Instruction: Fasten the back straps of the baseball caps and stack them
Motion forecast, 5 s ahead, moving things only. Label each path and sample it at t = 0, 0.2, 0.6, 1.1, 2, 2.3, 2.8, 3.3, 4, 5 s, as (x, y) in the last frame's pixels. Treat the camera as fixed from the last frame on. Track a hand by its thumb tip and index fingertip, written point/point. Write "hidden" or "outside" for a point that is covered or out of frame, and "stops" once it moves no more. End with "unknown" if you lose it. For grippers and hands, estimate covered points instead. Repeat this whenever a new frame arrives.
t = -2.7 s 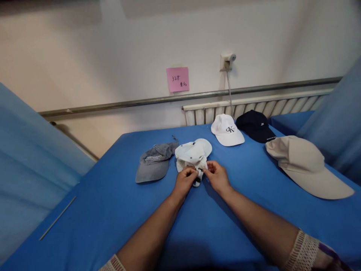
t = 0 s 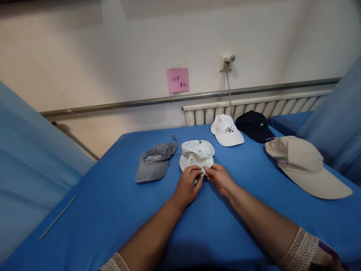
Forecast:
pale blue baseball cap: (197, 155) (199, 157) (199, 157) (199, 158) (200, 164) (200, 166) (199, 166) (201, 166) (198, 167) (198, 167)
left hand: (202, 178)/(204, 174) (192, 171)/(193, 168) (190, 169)/(185, 163) (191, 168)/(185, 160) (185, 166)/(184, 165) (188, 168)/(188, 167) (182, 167)/(182, 164) (189, 175)/(187, 171) (179, 165)/(182, 163) (180, 166)/(180, 166)
right hand: (203, 167)/(203, 167) (206, 165)/(205, 164) (206, 165)/(207, 166) (210, 166)/(208, 162) (216, 160)/(218, 157) (211, 163)/(210, 163) (213, 162)/(212, 165) (213, 162)/(212, 166) (215, 160)/(215, 166) (217, 158)/(215, 163)

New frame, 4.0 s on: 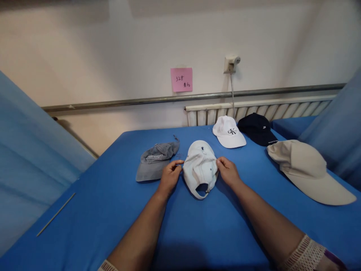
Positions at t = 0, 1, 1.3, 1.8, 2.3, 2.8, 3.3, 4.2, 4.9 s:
pale blue baseball cap: (200, 168) (200, 168) (202, 171) (203, 172) (201, 171) (200, 171) (198, 173) (194, 185) (195, 185)
left hand: (181, 165)/(184, 163) (182, 165)/(182, 166) (186, 168)/(186, 168) (190, 179)/(191, 180) (187, 172)/(186, 170) (184, 170)/(182, 171) (183, 169)/(180, 170) (187, 174)/(191, 162) (186, 173)/(190, 166)
right hand: (217, 161)/(217, 167) (219, 159)/(218, 165) (217, 162)/(215, 165) (216, 162)/(215, 166) (217, 162)/(215, 165) (218, 161)/(215, 164) (217, 165)/(213, 166) (203, 184)/(197, 186) (204, 178)/(201, 169)

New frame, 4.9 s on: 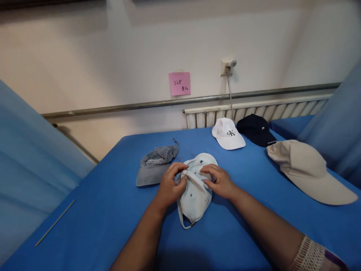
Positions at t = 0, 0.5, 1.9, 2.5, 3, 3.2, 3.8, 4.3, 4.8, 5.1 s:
pale blue baseball cap: (195, 188) (196, 188) (198, 196) (196, 191) (195, 192) (195, 193) (199, 194) (199, 192) (220, 182) (243, 177)
left hand: (186, 177)/(190, 169) (187, 175)/(188, 168) (191, 190)/(192, 187) (182, 170)/(182, 171) (178, 168)/(177, 168) (186, 176)/(186, 164) (190, 178)/(194, 177) (189, 175)/(191, 171) (207, 161)/(211, 160) (240, 153)/(245, 153)
right hand: (204, 181)/(201, 172) (206, 175)/(206, 178) (208, 178)/(208, 179) (213, 174)/(214, 175) (211, 179)/(211, 180) (209, 179)/(209, 179) (212, 171)/(208, 165) (212, 172)/(211, 172) (238, 173)/(239, 175) (264, 174)/(265, 177)

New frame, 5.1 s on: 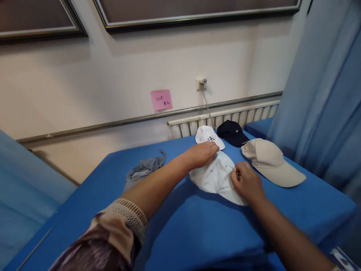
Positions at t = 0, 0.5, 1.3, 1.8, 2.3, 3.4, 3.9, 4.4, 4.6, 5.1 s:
pale blue baseball cap: (218, 177) (232, 170) (233, 166) (239, 171) stops
gray baseball cap with lettering: (144, 169) (144, 169) (144, 169) (144, 169) (132, 179) (177, 175) (176, 171) (173, 172) (169, 177) (170, 177)
left hand: (213, 156)/(217, 156) (206, 166)/(209, 160) (213, 183)/(217, 177) (211, 186)/(215, 183) (156, 173)/(156, 168) (162, 179)/(169, 169) (180, 186)/(183, 177) (175, 176)/(178, 174) stops
right hand: (235, 172)/(236, 174) (249, 170)/(251, 173) (247, 168)/(249, 170) (219, 183)/(218, 186) (190, 179)/(190, 182) (205, 167)/(205, 161) (202, 171)/(200, 169) (193, 178)/(191, 176) (190, 187)/(181, 179) (187, 180)/(186, 181)

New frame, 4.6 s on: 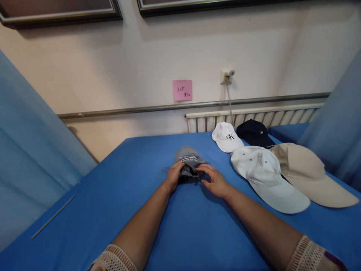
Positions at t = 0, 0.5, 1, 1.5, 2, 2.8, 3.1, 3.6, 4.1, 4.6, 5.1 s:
left hand: (186, 163)/(189, 164) (187, 165)/(190, 164) (196, 173)/(201, 164) (190, 166)/(191, 163) (202, 191)/(206, 181) (183, 162)/(181, 162) (196, 170)/(194, 171) (199, 171)/(196, 172) (198, 170)/(195, 173) (199, 172)/(196, 175) (201, 172)/(198, 176)
right hand: (204, 181)/(196, 170) (201, 172)/(200, 174) (207, 165)/(209, 174) (215, 159)/(215, 167) (209, 163)/(210, 163) (214, 161)/(213, 161) (206, 167)/(206, 166) (201, 175)/(202, 170) (202, 174)/(203, 170) (201, 176)/(201, 171) (200, 178)/(200, 173)

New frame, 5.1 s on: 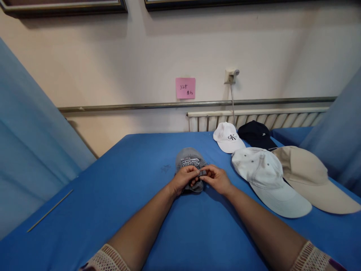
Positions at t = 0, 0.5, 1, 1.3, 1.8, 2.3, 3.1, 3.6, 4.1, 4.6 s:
left hand: (202, 171)/(199, 176) (205, 177)/(205, 168) (203, 176)/(204, 173) (203, 176)/(202, 172) (202, 172)/(199, 164) (201, 172)/(200, 166) (199, 167)/(200, 169) (201, 174)/(197, 176) stops
right hand: (201, 178)/(200, 173) (204, 170)/(205, 170) (208, 168)/(209, 169) (210, 167)/(210, 169) (205, 170)/(203, 164) (202, 173)/(200, 170) (203, 172)/(200, 168) (202, 174)/(199, 170) (201, 176)/(199, 172) (200, 177)/(201, 171)

